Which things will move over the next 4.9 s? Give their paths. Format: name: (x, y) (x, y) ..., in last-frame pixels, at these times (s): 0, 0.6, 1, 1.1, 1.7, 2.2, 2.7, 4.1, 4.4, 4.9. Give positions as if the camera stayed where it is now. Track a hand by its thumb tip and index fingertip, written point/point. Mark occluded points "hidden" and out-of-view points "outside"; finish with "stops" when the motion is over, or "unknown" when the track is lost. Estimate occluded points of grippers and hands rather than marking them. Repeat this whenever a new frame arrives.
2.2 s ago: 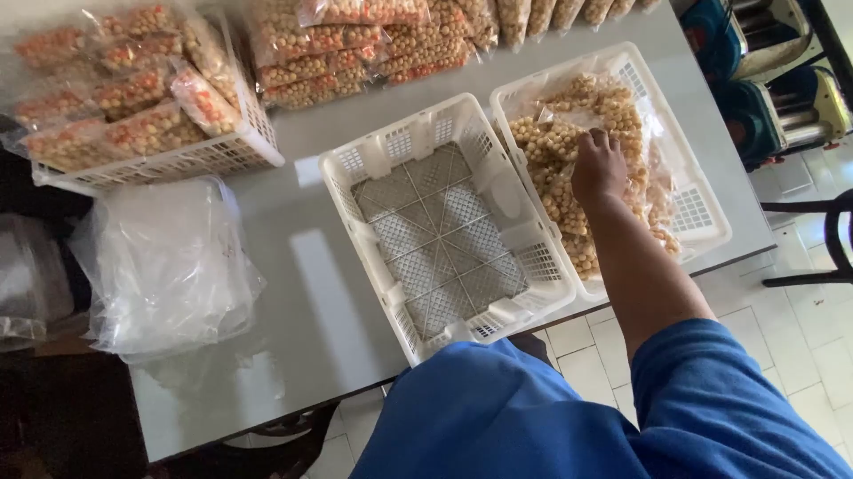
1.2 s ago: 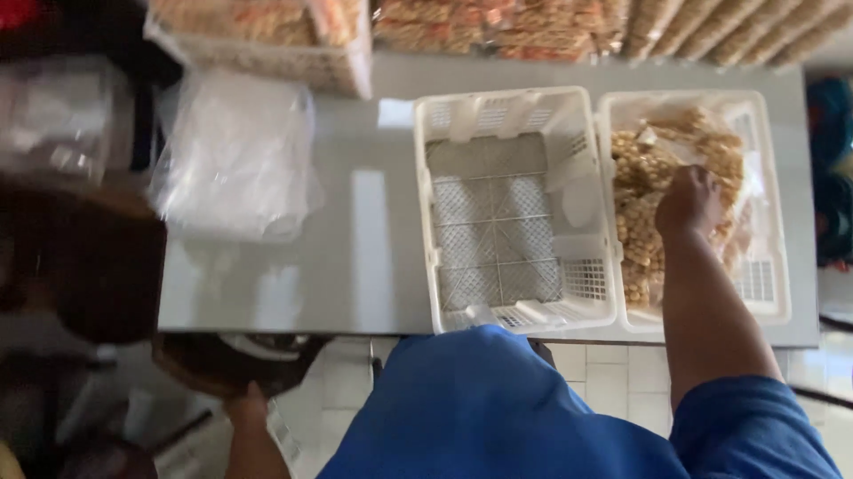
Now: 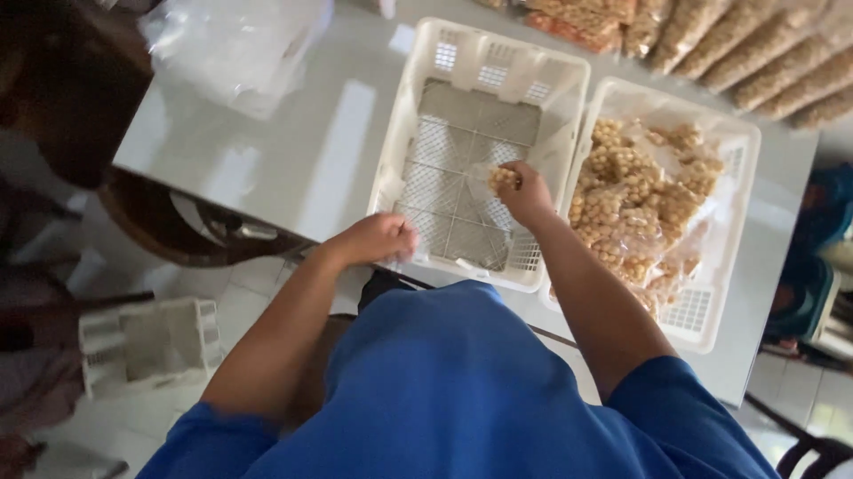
white plastic basket with grey mesh bottom: (473, 162) (473, 162) (473, 162) (473, 162) (479, 148) (494, 127) (490, 122) (487, 131) stops
small clear packet of round snacks: (498, 178) (445, 156) (405, 204) (407, 207) (426, 191) (427, 200) hidden (530, 110) (469, 177) (452, 180)
left hand: (416, 239)/(411, 247) (447, 194)/(444, 184) (396, 228)/(402, 219) (395, 222)/(400, 218) (406, 202)/(413, 198) (413, 197)/(429, 195) (454, 215)/(456, 214) (468, 180)/(471, 168) (422, 209)/(426, 206) (420, 188)/(414, 185)
right hand: (501, 184)/(501, 165) (440, 208)/(442, 207) (432, 224)/(439, 222) (444, 225)/(453, 220) (419, 252)/(436, 237) (431, 231)/(451, 221) (450, 223)/(461, 217) (487, 164)/(487, 159) (454, 211)/(459, 204) (440, 215)/(445, 195)

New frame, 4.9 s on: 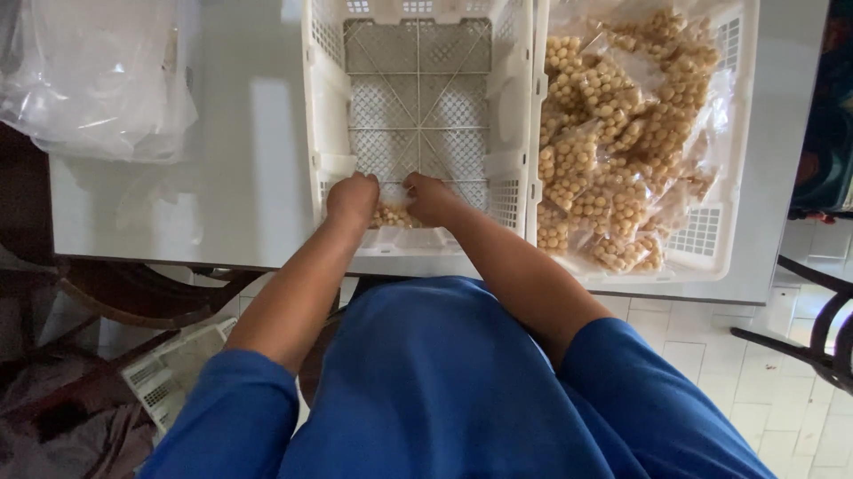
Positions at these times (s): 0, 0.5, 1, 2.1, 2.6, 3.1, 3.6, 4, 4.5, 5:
small clear packet of round snacks: hidden hidden (519, 147) (428, 216) (421, 216) (413, 216) stops
small clear packet of round snacks: hidden hidden hidden (588, 168) (515, 167) (449, 198) (451, 211) stops
small clear packet of round snacks: hidden hidden hidden hidden hidden hidden hidden (604, 57) (600, 67) (471, 164)
left hand: (375, 191)/(369, 187) (399, 217)/(404, 214) (433, 183)/(439, 190) (417, 208)/(420, 189) (470, 208)/(469, 204) (424, 399)/(467, 403) (297, 188)/(329, 209) (410, 291)/(451, 327) (444, 178)/(452, 196) (471, 178)/(459, 167)
right hand: (409, 206)/(408, 182) (569, 173)/(574, 147) (530, 169)/(530, 148) (568, 201)/(567, 178) (529, 183)/(530, 167) (464, 203)/(460, 184) (459, 195)/(452, 176) (579, 100)/(591, 67) (604, 81)/(600, 69) (494, 196)/(489, 177)

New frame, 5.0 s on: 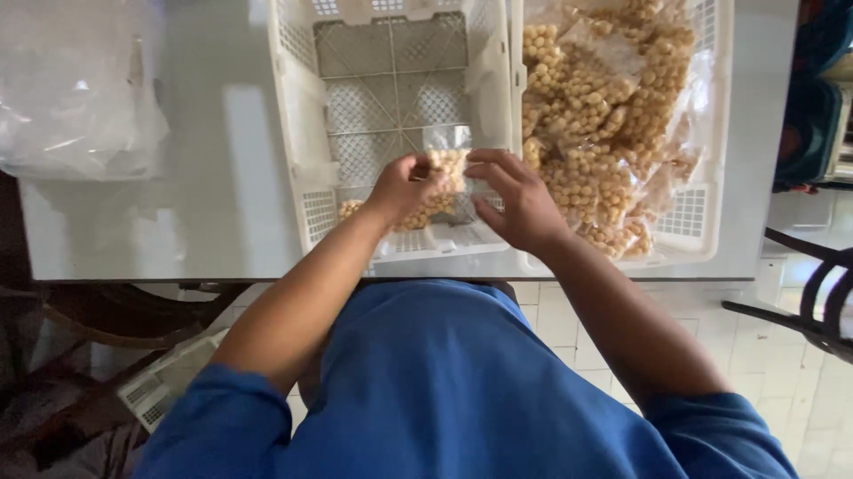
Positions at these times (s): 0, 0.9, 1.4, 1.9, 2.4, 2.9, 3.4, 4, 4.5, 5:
small clear packet of round snacks: (448, 161) (461, 205) stops
small clear packet of round snacks: hidden (554, 142) (551, 130) (400, 142) (350, 186) (352, 164) (355, 179) hidden hidden hidden
small clear packet of round snacks: hidden hidden hidden hidden hidden hidden (545, 98) (404, 143) (377, 178) (380, 182)
left hand: (450, 175)/(438, 165) (456, 205)/(448, 189) (442, 187)/(436, 176) (400, 163)/(387, 143) (327, 193)/(317, 170) (363, 185)/(369, 183) (359, 180)/(364, 171) (409, 138)/(399, 122) (364, 172)/(361, 144) (370, 182)/(378, 173)
right hand: (473, 194)/(466, 174) (532, 174)/(535, 150) (556, 146)/(558, 117) (413, 169)/(416, 133) (357, 195)/(361, 162) (469, 134)/(460, 116) (548, 102)/(541, 112) (426, 182)/(424, 177) (544, 151)/(537, 136) (603, 120)/(633, 82)

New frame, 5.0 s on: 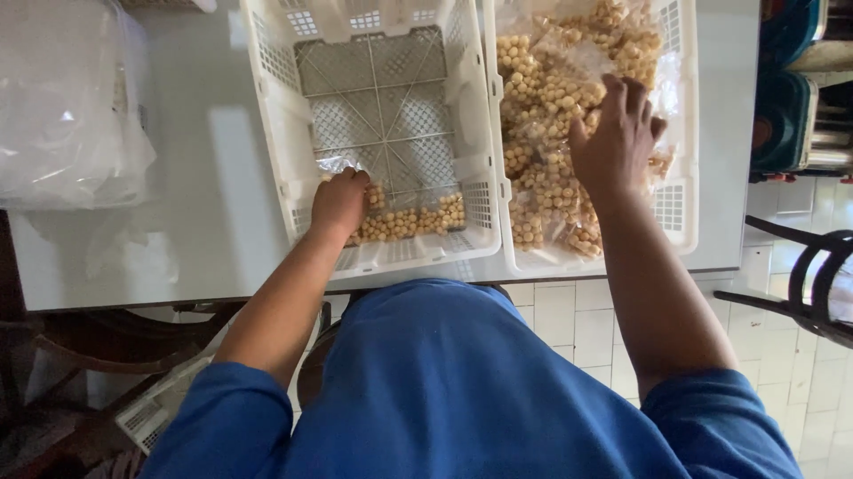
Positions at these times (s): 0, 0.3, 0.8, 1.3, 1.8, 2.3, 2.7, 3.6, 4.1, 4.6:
small clear packet of round snacks: hidden hidden (610, 86) (408, 95) (394, 175) stops
small clear packet of round snacks: hidden hidden hidden hidden hidden (572, 110) (551, 104) (422, 190) (422, 197) hidden
small clear packet of round snacks: hidden hidden hidden hidden hidden hidden hidden hidden (559, 124) (515, 136)
left hand: (359, 195)/(366, 186) (368, 184)/(371, 173) (403, 171)/(405, 162) (431, 126)/(429, 124) (388, 183)/(384, 177) (392, 199)/(402, 199) (407, 178)/(408, 167) (429, 185)/(415, 151) (419, 203)/(424, 187) (484, 152)/(472, 108)
right hand: (579, 124)/(603, 88) (585, 114)/(589, 108) (596, 92)/(600, 88) (434, 159)/(434, 157) (548, 113)/(540, 108) (564, 140)/(560, 110) (571, 101)/(565, 97) (541, 153)/(538, 148) (551, 137)/(552, 131) (542, 121)/(540, 117)

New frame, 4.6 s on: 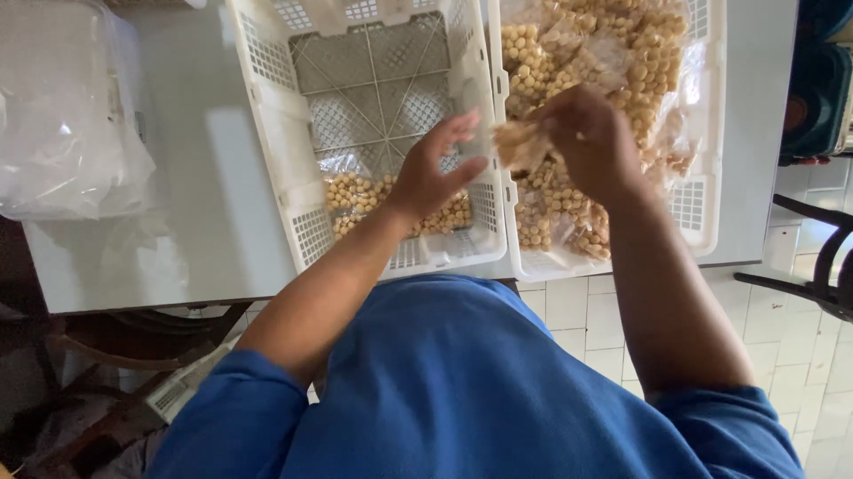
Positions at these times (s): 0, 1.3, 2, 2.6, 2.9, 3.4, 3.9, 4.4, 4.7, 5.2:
small clear packet of round snacks: (520, 142) (447, 174) stops
small clear packet of round snacks: hidden (532, 143) (511, 136) (339, 160) (340, 163) (335, 154) (324, 154) stops
small clear packet of round snacks: hidden hidden hidden hidden hidden (561, 107) (422, 147) (357, 162) stops
left hand: (486, 163)/(474, 112) (433, 190)/(435, 186) (454, 152)/(456, 159) (337, 161)/(319, 132) (336, 165)/(336, 153) (345, 159)/(341, 147) (423, 159)/(424, 132) (347, 166)/(340, 127) (349, 166)/(346, 143) (349, 162)/(347, 147)
right hand: (550, 126)/(547, 122) (518, 167)/(511, 154) (520, 133)/(533, 122) (464, 148)/(454, 132) (552, 123)/(545, 110) (555, 117)/(556, 115) (453, 133)/(447, 128) (589, 87)/(582, 72) (561, 93)/(561, 76) (540, 82)/(548, 71)

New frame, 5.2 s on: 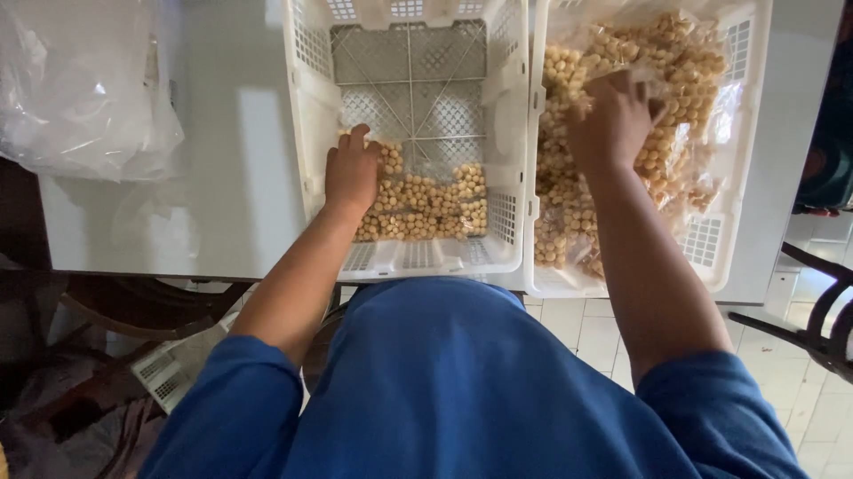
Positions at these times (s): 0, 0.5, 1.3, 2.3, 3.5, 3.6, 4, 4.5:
small clear packet of round snacks: (610, 85) (472, 125) (415, 164) hidden hidden hidden (412, 154) (412, 154)
small clear packet of round snacks: hidden hidden (576, 72) (439, 165) hidden hidden hidden hidden
small clear packet of round snacks: hidden hidden hidden hidden (493, 120) (487, 122) (472, 144) (455, 159)
left hand: (375, 157)/(374, 142) (458, 129)/(453, 122) (395, 166)/(414, 155) (440, 168)/(434, 154) (494, 128)/(483, 117) (491, 135)/(479, 120) (465, 165)/(467, 161) (456, 174)/(446, 173)
right hand: (574, 103)/(584, 93) (519, 142)/(514, 126) (572, 84)/(572, 82) (614, 105)/(600, 92) (499, 134)/(500, 132) (495, 137)/(496, 139) (467, 168)/(478, 161) (489, 177)/(497, 160)

